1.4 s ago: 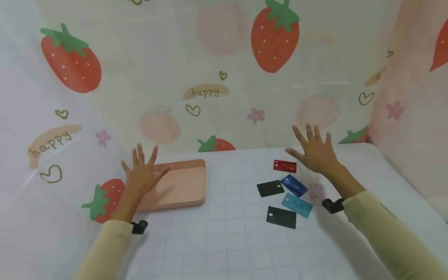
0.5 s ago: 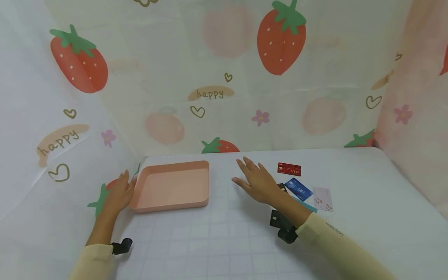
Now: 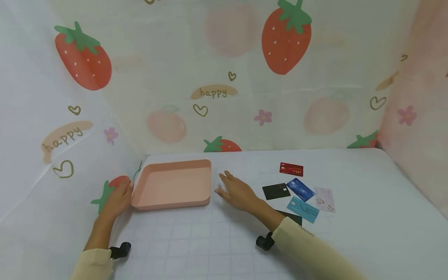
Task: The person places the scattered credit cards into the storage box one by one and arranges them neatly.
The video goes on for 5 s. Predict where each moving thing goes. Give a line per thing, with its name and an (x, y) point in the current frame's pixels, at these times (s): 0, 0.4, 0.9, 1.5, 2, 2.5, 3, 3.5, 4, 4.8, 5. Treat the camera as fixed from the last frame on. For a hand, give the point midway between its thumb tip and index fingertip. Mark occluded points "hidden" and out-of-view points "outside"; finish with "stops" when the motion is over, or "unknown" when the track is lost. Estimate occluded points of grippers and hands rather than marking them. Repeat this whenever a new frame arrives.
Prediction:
pink plastic tray: (174, 184) (174, 184) (174, 185) (182, 185) (196, 185) (212, 186) (225, 186) (227, 186) stops
left hand: (135, 178) (135, 181) (139, 184) (148, 185) (162, 185) (176, 183) (188, 182) (190, 176) (193, 176) stops

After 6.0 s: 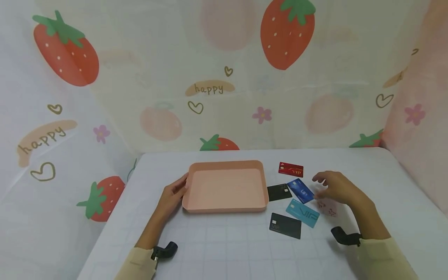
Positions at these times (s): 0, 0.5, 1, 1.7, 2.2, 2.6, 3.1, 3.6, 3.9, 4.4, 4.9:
pale pink floral card: (326, 205) (326, 205) (327, 205) (327, 204) (327, 202) (327, 200) (323, 196) (319, 189) (315, 187) (306, 185) (298, 181)
right hand: (303, 186) (312, 196) (315, 197) (315, 195) (315, 190) (315, 185) (314, 181) (312, 174) (309, 172) (302, 172) (297, 169)

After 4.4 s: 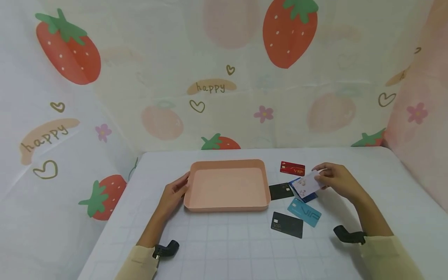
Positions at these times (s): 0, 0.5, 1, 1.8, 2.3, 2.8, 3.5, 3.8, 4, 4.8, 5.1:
pale pink floral card: (308, 184) (301, 180) (293, 175) (279, 172) (266, 173) (251, 175) (235, 176) (231, 175) (226, 174) (215, 173) (212, 175)
right hand: (304, 171) (299, 168) (292, 165) (281, 161) (267, 164) (252, 166) (238, 165) (233, 165) (230, 165) (217, 166) (215, 167)

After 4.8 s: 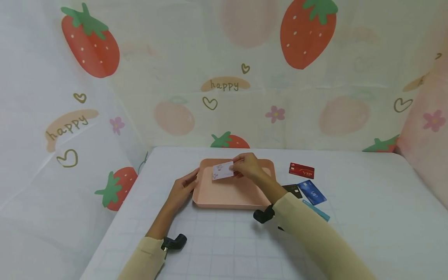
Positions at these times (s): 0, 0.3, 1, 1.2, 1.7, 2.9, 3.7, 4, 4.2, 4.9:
pale pink floral card: (224, 170) (221, 171) (217, 173) stops
right hand: (227, 164) (224, 164) (221, 166) (221, 165) (220, 166) (224, 166) (226, 167) (231, 167) (237, 168) (270, 173)

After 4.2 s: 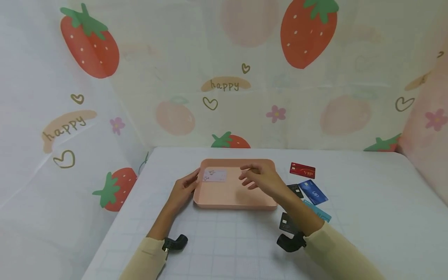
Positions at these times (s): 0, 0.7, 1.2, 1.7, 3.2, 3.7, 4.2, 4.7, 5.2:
right hand: (238, 168) (272, 173) (296, 172) (306, 175) (308, 190) (309, 191) (310, 191) (311, 188) (313, 180)

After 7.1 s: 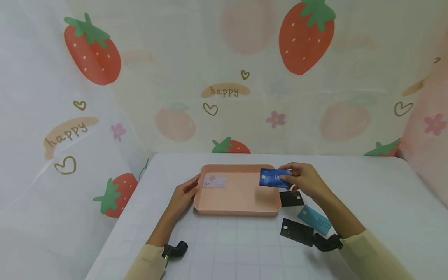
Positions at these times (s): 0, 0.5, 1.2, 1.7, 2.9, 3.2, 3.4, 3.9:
dark blue VIP card: (275, 178) (263, 176) (250, 178) (245, 179) (240, 180) stops
right hand: (273, 171) (261, 168) (248, 170) (242, 172) stops

